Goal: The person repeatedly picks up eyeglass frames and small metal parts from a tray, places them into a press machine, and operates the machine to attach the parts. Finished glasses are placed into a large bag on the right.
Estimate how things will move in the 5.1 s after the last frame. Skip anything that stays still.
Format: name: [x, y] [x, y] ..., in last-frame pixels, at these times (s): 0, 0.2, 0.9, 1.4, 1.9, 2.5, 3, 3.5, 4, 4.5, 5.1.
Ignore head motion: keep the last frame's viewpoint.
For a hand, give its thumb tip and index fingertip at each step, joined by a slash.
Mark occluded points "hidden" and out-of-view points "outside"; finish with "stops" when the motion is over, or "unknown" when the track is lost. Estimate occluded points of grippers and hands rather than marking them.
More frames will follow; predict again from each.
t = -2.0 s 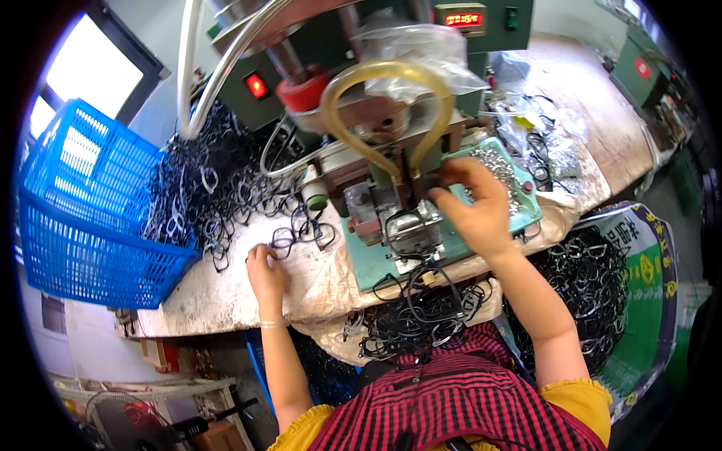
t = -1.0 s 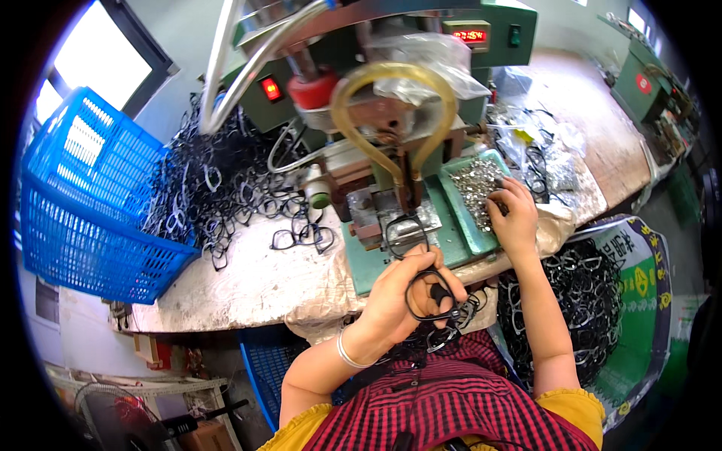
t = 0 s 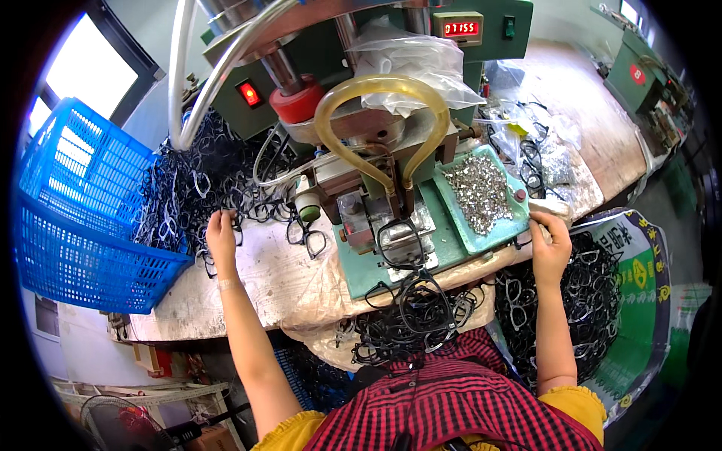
black eyeglass frame: hidden [244, 202] [307, 303] [417, 271] [414, 272] [414, 272] [414, 272] hidden hidden hidden hidden
black eyeglass frame: hidden hidden hidden hidden hidden [262, 225] [257, 252] [412, 267] [413, 274] stops
left hand: [229, 214]/[233, 215] [245, 211]/[243, 213] [320, 302]/[320, 289] [413, 286]/[418, 277] [262, 234]/[260, 222] [267, 234]/[266, 221] [271, 252]/[270, 239] [423, 283]/[429, 269] [305, 312]/[294, 300] [285, 259]/[279, 255] [276, 246]/[288, 246]
right hand: [530, 224]/[531, 217] [479, 219]/[477, 210] [415, 221]/[415, 182] [463, 203]/[464, 195] [482, 178]/[478, 171] [494, 219]/[492, 212] [408, 211]/[423, 167] [484, 202]/[487, 196] [502, 191]/[500, 185] [478, 191]/[478, 184] [421, 204]/[427, 182]

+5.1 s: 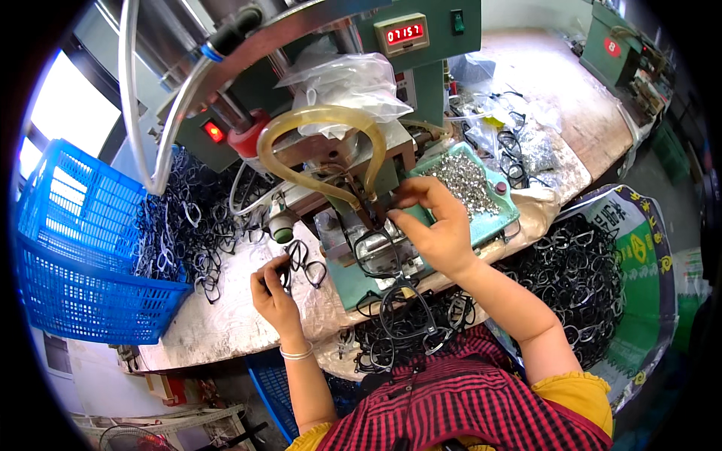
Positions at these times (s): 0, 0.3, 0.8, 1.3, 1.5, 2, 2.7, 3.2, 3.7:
black eyeglass frame: [290, 265] [317, 296] [393, 269] [394, 282] [394, 282] [394, 282] [394, 282] hidden hidden
black eyeglass frame: hidden hidden [286, 290] [286, 290] [278, 291] [258, 295] [229, 300] [238, 279] [391, 280]
left hand: [267, 268]/[279, 267] [347, 314]/[314, 315] [440, 319]/[417, 318] [303, 336]/[293, 325] [283, 296]/[264, 283] [289, 261]/[283, 259] [211, 285]/[243, 270] [248, 260]/[279, 259] [397, 259]/[410, 275]
right hand: [397, 213]/[400, 191] [386, 220]/[396, 180] [466, 197]/[468, 189] [459, 195]/[460, 189] [461, 198]/[457, 192] [440, 170]/[442, 167] [384, 217]/[392, 185] [387, 232]/[390, 186] [452, 202]/[452, 195]

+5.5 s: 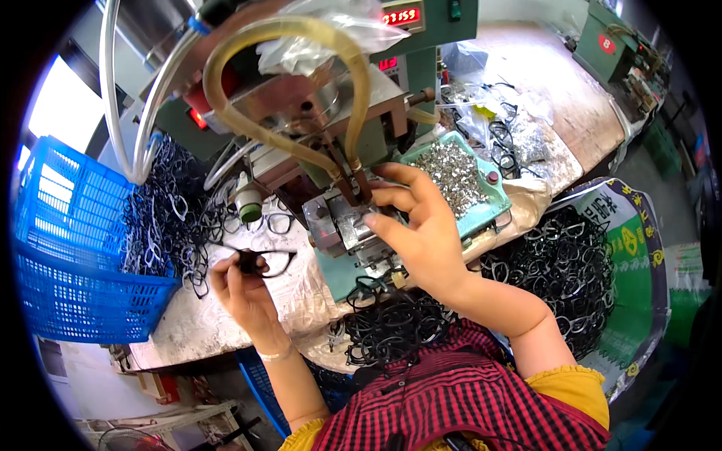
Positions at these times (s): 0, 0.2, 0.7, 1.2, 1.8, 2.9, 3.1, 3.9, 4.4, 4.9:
black eyeglass frame: [252, 260] [376, 277] [385, 271] [385, 271] [385, 271] hidden hidden hidden hidden hidden
translucent gray eyeglass frame: hidden hidden hidden hidden hidden [402, 273] [413, 263] [411, 335] stops
black eyeglass frame: hidden hidden hidden hidden hidden [260, 229] [260, 229] [267, 225] [254, 271] [253, 315]
left hand: [229, 266]/[228, 261] [359, 300]/[363, 291] [370, 321]/[379, 307] [415, 361]/[441, 333] [198, 235]/[162, 224] [391, 280]/[395, 266] [386, 294]/[396, 281] [262, 232]/[255, 211] [258, 274]/[256, 273] [244, 292]/[267, 292]
right hand: [370, 220]/[378, 174] [412, 195]/[408, 174] [456, 180]/[457, 173] [443, 174]/[442, 167] [432, 199]/[429, 189] [452, 191]/[453, 181] [458, 180]/[458, 172] [440, 174]/[439, 165] [407, 199]/[404, 187] [370, 214]/[379, 165]

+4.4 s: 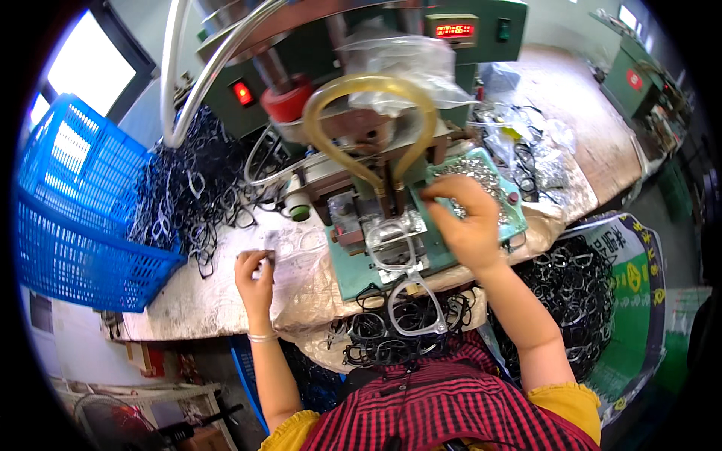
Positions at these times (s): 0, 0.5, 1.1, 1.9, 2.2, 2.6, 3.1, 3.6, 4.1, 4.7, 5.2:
black eyeglass frame: [266, 257] [269, 300] [400, 277] [404, 275] [404, 275] [404, 275] hidden hidden hidden hidden hidden
clear eyeglass frame: [298, 244] [298, 244] [298, 244] [298, 244] [301, 252] [290, 255] [349, 275] [414, 274] [405, 276] stops
black eyeglass frame: hidden hidden hidden [278, 206] [278, 206] [278, 206] [278, 206] [278, 206] [278, 206] [271, 250] [261, 259]
left hand: [269, 261]/[268, 260] [264, 276]/[288, 279] [403, 254]/[419, 269] [266, 212]/[259, 220] [297, 246]/[288, 253] [271, 243]/[272, 244] [340, 278]/[344, 272] [401, 294]/[412, 284] [261, 219]/[252, 216] [282, 243]/[276, 242] [251, 255]/[256, 254]
right hand: [434, 207]/[432, 195] [399, 217]/[414, 170] [470, 196]/[471, 191] [488, 195]/[487, 187] [499, 221]/[499, 212] [410, 207]/[419, 179] [414, 230]/[416, 190] [462, 207]/[463, 198] [477, 197]/[478, 190] [497, 227]/[499, 218] [405, 210]/[415, 180]

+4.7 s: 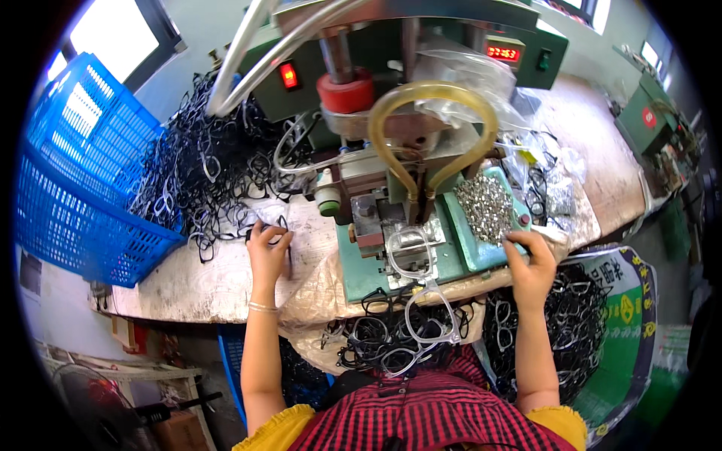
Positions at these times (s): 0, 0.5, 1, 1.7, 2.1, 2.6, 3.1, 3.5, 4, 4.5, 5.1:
black eyeglass frame: [276, 240] [271, 248] [418, 280] [423, 281] [423, 281] [423, 281] hidden hidden hidden hidden hidden
translucent gray eyeglass frame: hidden hidden hidden hidden hidden [247, 198] [227, 240] [410, 281] stops
black eyeglass frame: hidden hidden hidden hidden hidden hidden hidden [258, 268] [258, 268] [251, 258] [253, 225]
left hand: [289, 236]/[283, 233] [262, 243]/[268, 242] [426, 298]/[426, 287] [272, 294]/[261, 281] [264, 206]/[259, 200] [241, 201]/[253, 205] [238, 224]/[276, 233] [428, 265]/[437, 287] [398, 284]/[411, 289] [232, 263]/[241, 248] [251, 227]/[249, 225]
right hand: [508, 246]/[511, 237] [426, 217]/[440, 189] [470, 218]/[474, 200] [504, 218]/[503, 209] [481, 198]/[480, 191] [469, 227]/[470, 218] [418, 219]/[435, 180] [474, 219]/[480, 203] [480, 206]/[479, 197] [484, 189]/[480, 182] [480, 225]/[479, 214]

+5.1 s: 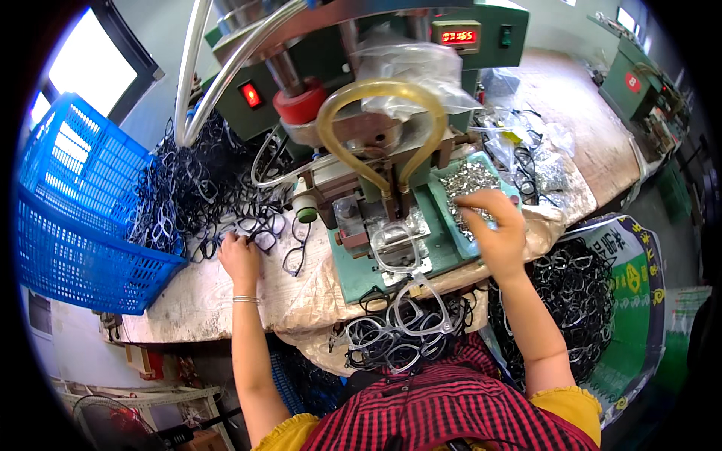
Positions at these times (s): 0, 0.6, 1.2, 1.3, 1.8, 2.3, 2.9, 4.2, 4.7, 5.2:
black eyeglass frame: [248, 240] [240, 250] [251, 275] [264, 206] [267, 213] [274, 218] hidden hidden [403, 282] hidden
black eyeglass frame: [298, 246] [298, 246] [298, 246] [298, 246] [298, 246] [298, 246] hidden hidden [268, 261] [402, 260]
left hand: [246, 243]/[244, 241] [232, 255]/[236, 236] [254, 290]/[256, 262] [262, 219]/[260, 198] [270, 223]/[272, 204] [299, 228]/[294, 212] [409, 282]/[425, 267] [246, 228]/[246, 221] [242, 255]/[247, 274] [443, 300]/[426, 307]
right hand: [466, 214]/[464, 202] [403, 210]/[414, 169] [404, 216]/[409, 190] [398, 219]/[409, 176] [396, 221]/[412, 176] [403, 226]/[420, 181] [447, 192]/[449, 185] [449, 214]/[448, 206] [399, 217]/[414, 168] [458, 200]/[458, 183]

